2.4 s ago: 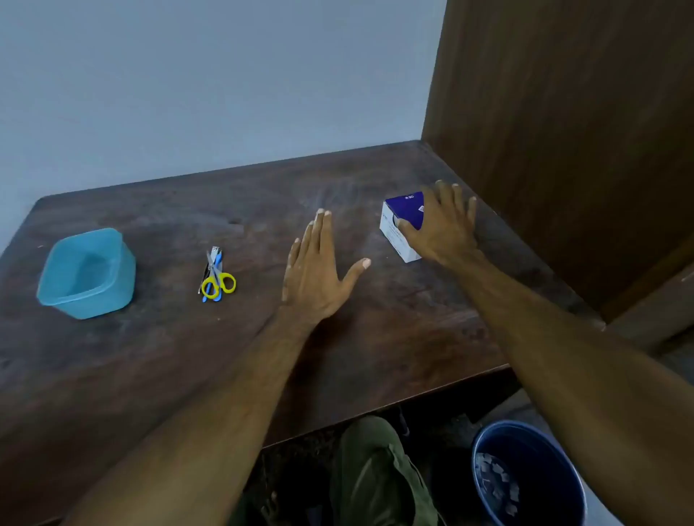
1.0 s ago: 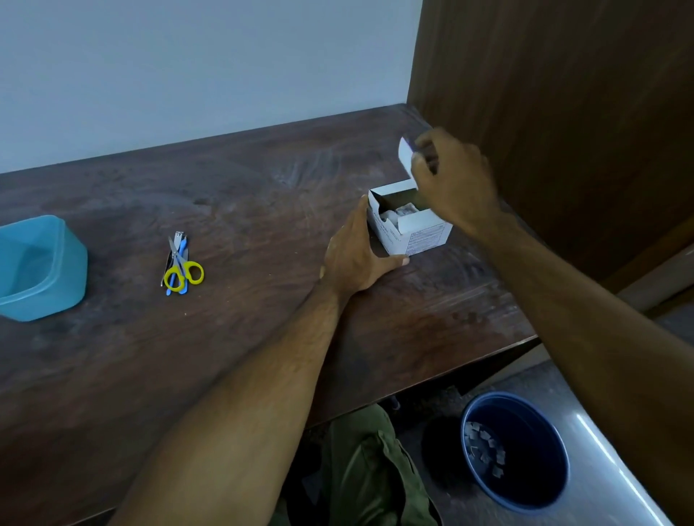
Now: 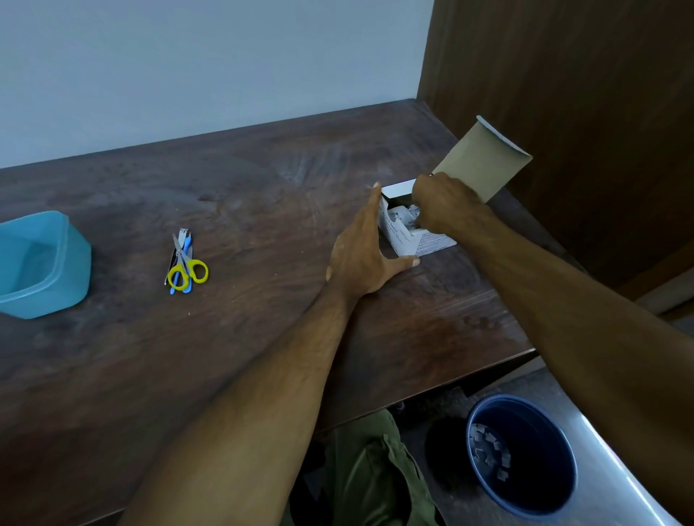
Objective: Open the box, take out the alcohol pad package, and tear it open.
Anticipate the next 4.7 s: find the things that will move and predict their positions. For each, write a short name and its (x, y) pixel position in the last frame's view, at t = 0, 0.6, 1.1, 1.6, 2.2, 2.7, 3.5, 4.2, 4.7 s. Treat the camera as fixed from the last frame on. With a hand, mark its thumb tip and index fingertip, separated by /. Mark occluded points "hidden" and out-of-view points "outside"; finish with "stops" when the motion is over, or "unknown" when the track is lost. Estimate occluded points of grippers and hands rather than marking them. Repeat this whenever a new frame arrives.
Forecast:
white and purple cardboard box: (416, 221) (419, 219) (419, 218) (418, 219) (435, 206) stops
alcohol pad package: hidden hidden hidden hidden (342, 214) (204, 293) (121, 353) (107, 357) (118, 354)
left hand: (421, 262)/(372, 186) (421, 260)/(372, 184) (420, 261)/(372, 186) (421, 261)/(372, 186) (341, 265)/(294, 211) (162, 291)/(199, 291) (94, 351)/(90, 349) (81, 359)/(75, 359) (87, 359)/(79, 358)
right hand: (417, 216)/(420, 202) (426, 197)/(429, 186) (420, 208)/(419, 201) (417, 198)/(419, 199) (358, 209)/(356, 207) (221, 307)/(211, 302) (115, 361)/(125, 360) (112, 367)/(105, 365) (112, 354)/(117, 349)

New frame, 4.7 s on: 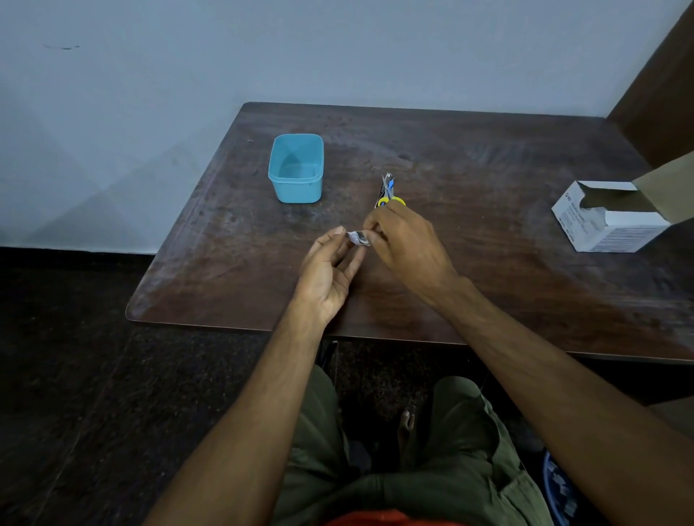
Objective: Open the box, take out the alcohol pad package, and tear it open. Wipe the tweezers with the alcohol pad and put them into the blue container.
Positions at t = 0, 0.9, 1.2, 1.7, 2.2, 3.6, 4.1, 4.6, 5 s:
alcohol pad package: (358, 239) (350, 240) (326, 238) (297, 241) stops
white alcohol pad: hidden hidden (360, 234) (370, 235) (380, 234) (418, 224) stops
metal tweezers: hidden hidden hidden hidden hidden hidden (369, 183) (376, 195) (376, 188)
left hand: (347, 232)/(344, 229) (339, 226)/(340, 232) (319, 221)/(317, 232) (295, 219)/(284, 230) (292, 219)/(280, 221) (363, 191)/(359, 201) (358, 180)/(363, 183) (363, 207)/(365, 204) (367, 205)/(369, 203)
right hand: (369, 232)/(371, 231) (352, 243)/(354, 243) (356, 236)/(359, 238) (366, 237)/(366, 239) (376, 236)/(376, 237) (412, 222)/(412, 225) stops

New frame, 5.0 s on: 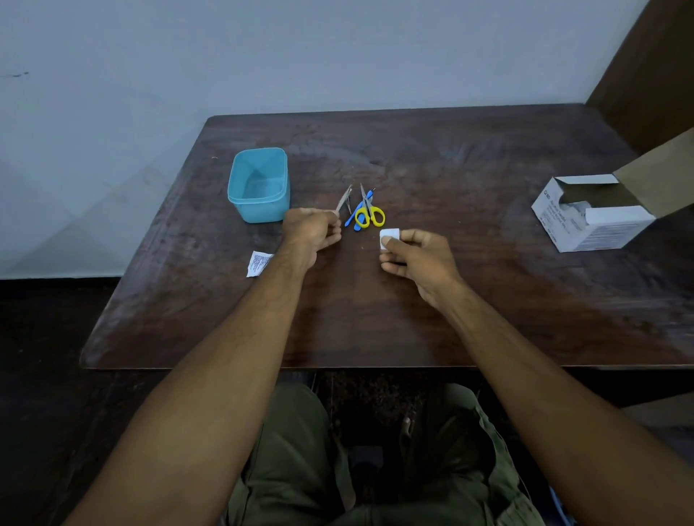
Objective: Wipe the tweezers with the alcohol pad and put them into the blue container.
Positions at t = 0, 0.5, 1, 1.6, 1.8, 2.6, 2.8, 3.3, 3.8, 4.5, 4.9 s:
white alcohol pad: (389, 237) (390, 234) (367, 229) (371, 229) (374, 217) (369, 221) (383, 207) (373, 221) (373, 214) (382, 199) (377, 198)
metal tweezers: (343, 201) (354, 205) (374, 213) (379, 219) (380, 219) (375, 214) (376, 226) (378, 219) (375, 217) (365, 218) (361, 212)
left hand: (336, 220)/(337, 218) (347, 223)/(351, 219) (372, 241)/(379, 229) (373, 243)/(381, 239) (373, 241)/(380, 237) (369, 239)/(374, 234) (371, 244)/(376, 237) (370, 245)/(368, 236) (369, 244)/(369, 236) (358, 232)/(357, 222) (347, 229)/(352, 213)
right hand: (383, 238)/(385, 239) (387, 233)/(387, 234) (382, 234)/(374, 232) (389, 253)/(381, 235) (390, 244)/(383, 226) (386, 253)/(380, 230) (401, 226)/(386, 209) (389, 231)/(373, 216) (387, 239)/(380, 223) (399, 219)/(387, 206) (392, 215)/(381, 203)

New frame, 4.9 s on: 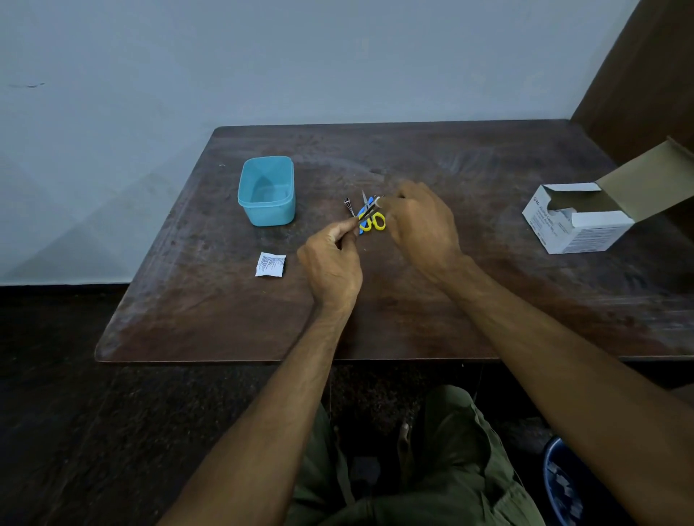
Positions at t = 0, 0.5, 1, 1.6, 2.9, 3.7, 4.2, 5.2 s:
white alcohol pad: (380, 202) (381, 207) (392, 199) (376, 210) (369, 218) (379, 211) (365, 230) (379, 205)
metal tweezers: (365, 215) (368, 217) (374, 209) (370, 216) (373, 220) (379, 221) (376, 215) (376, 226)
left hand: (352, 231)/(357, 215) (355, 233)/(360, 218) (358, 233)/(359, 230) (361, 233)/(365, 232) (365, 240)/(370, 236) (368, 244)/(375, 239) (370, 238)/(373, 235) (370, 248)/(374, 242)
right hand: (394, 218)/(384, 206) (394, 221)/(387, 214) (398, 199)/(394, 203) (388, 221)/(380, 210) (383, 231)/(378, 223) (391, 220)/(381, 211) (379, 244)/(374, 238) (391, 217)/(382, 208)

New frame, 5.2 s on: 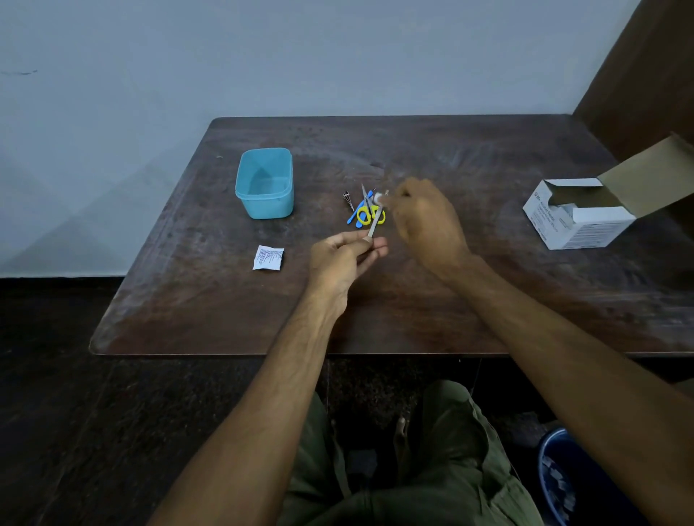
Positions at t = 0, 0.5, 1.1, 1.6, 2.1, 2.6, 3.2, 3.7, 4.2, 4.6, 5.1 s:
white alcohol pad: (378, 198) (377, 209) (388, 206) (389, 209) hidden hidden hidden (375, 230) (383, 230) (381, 236) (361, 230)
left hand: (370, 241)/(373, 236) (364, 239)/(370, 232) (366, 242)/(372, 236) (360, 240)/(367, 236) (354, 231)/(362, 221) (355, 233)/(361, 224) (357, 236)/(361, 226) (356, 234)/(363, 222) (360, 233)/(367, 224) (364, 239)/(373, 244) (363, 232)/(373, 238)
right hand: (391, 210)/(382, 201) (398, 223)/(385, 214) (405, 219)/(391, 211) (409, 216)/(394, 204) (394, 227)/(384, 217) (390, 221)/(391, 217) (382, 232)/(378, 226) (389, 230)/(381, 225) (390, 229)/(390, 225) (397, 238)/(390, 233) (377, 250)/(368, 232)

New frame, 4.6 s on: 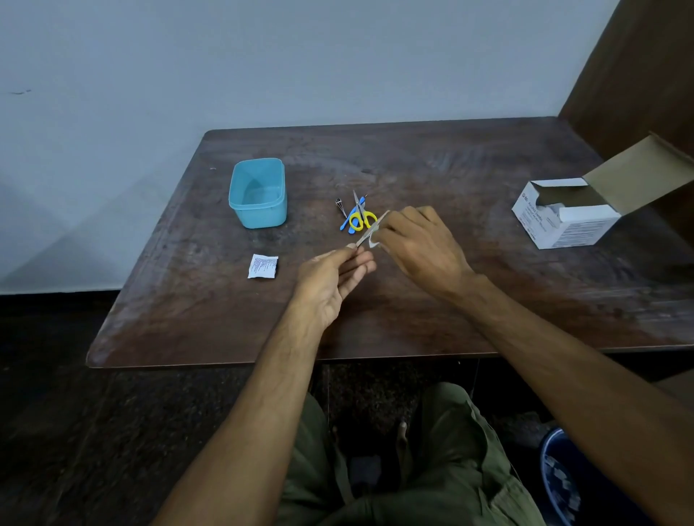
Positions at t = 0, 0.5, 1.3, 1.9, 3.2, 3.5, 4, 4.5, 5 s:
white alcohol pad: (373, 241) (353, 236) (358, 229) (368, 215) (350, 231) (352, 232) (334, 230) (319, 218) (338, 228)
metal tweezers: (372, 229) hidden hidden (360, 227) hidden hidden (328, 241) (311, 211) (257, 176)
left hand: (356, 245)/(365, 249) (355, 238)/(365, 243) (356, 241)/(368, 247) (349, 236)/(357, 244) (353, 240)/(355, 237) (348, 241)/(352, 241) (326, 246)/(333, 245) (313, 234)/(314, 237) (248, 184)/(234, 176)
right hand: (389, 242)/(382, 238) (370, 255)/(360, 238) (377, 252)/(364, 236) (388, 229)/(372, 217) (377, 249)/(358, 236) (378, 249)/(359, 234) (341, 227)/(335, 222) (328, 214)/(319, 209) (346, 225)/(336, 220)

